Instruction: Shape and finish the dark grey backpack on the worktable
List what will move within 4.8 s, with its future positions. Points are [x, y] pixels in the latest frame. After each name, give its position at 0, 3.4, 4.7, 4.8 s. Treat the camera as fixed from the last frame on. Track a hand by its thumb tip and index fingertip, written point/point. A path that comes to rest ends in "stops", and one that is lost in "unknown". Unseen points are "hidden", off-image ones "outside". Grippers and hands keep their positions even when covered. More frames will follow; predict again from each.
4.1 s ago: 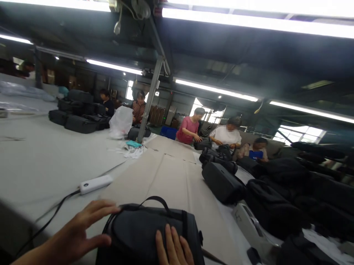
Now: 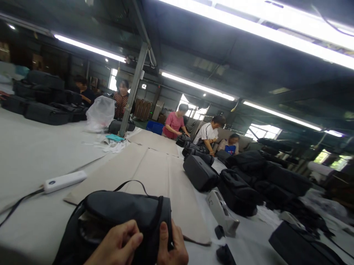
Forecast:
dark grey backpack: [116, 225] [110, 223] [106, 220] [108, 218]
left hand: [147, 230]/[138, 244] [121, 227]/[111, 251] [124, 219]/[124, 227] [122, 229]/[124, 229]
right hand: [164, 224]/[166, 216] [133, 233]/[131, 235] [135, 210]/[138, 227] [133, 207]/[139, 224]

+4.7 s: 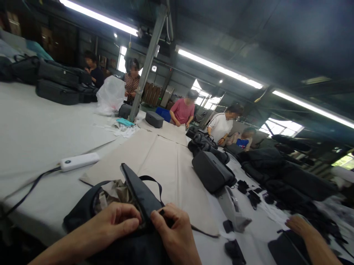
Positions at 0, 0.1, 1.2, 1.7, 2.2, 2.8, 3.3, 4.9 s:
dark grey backpack: [122, 217] [123, 214] [122, 208] [124, 208] [123, 210] [124, 216] [124, 227] [124, 213]
left hand: [142, 219]/[140, 224] [140, 231]/[140, 227] [146, 224]/[140, 229] [135, 205]/[126, 226] [133, 210]/[125, 232] [127, 223]/[113, 242] [118, 221]/[105, 238] [136, 203]/[128, 218]
right hand: [153, 209]/[155, 228] [150, 205]/[157, 225] [154, 202]/[140, 213] [162, 215]/[155, 217] unknown

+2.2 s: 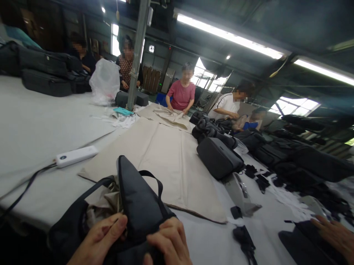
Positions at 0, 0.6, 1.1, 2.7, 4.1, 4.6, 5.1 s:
dark grey backpack: [116, 215] [117, 224] [115, 240] [116, 220] [127, 227] [133, 230] [132, 232]
left hand: [126, 217]/[121, 239] [119, 235]/[104, 256] [107, 233]/[94, 251] [130, 208]/[122, 224] [93, 226]/[97, 231] [112, 250]/[118, 245] [103, 250]/[120, 234]

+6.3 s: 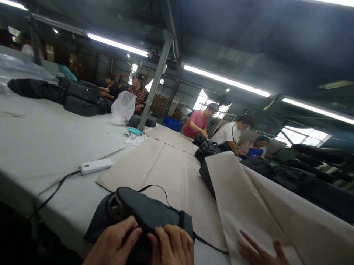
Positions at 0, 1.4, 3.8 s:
dark grey backpack: [141, 221] [142, 211] [140, 207]
left hand: [140, 225]/[133, 239] [103, 194]/[104, 198] [121, 221]/[125, 209]
right hand: [156, 233]/[156, 229] [117, 228]/[129, 200] [136, 238]/[132, 233]

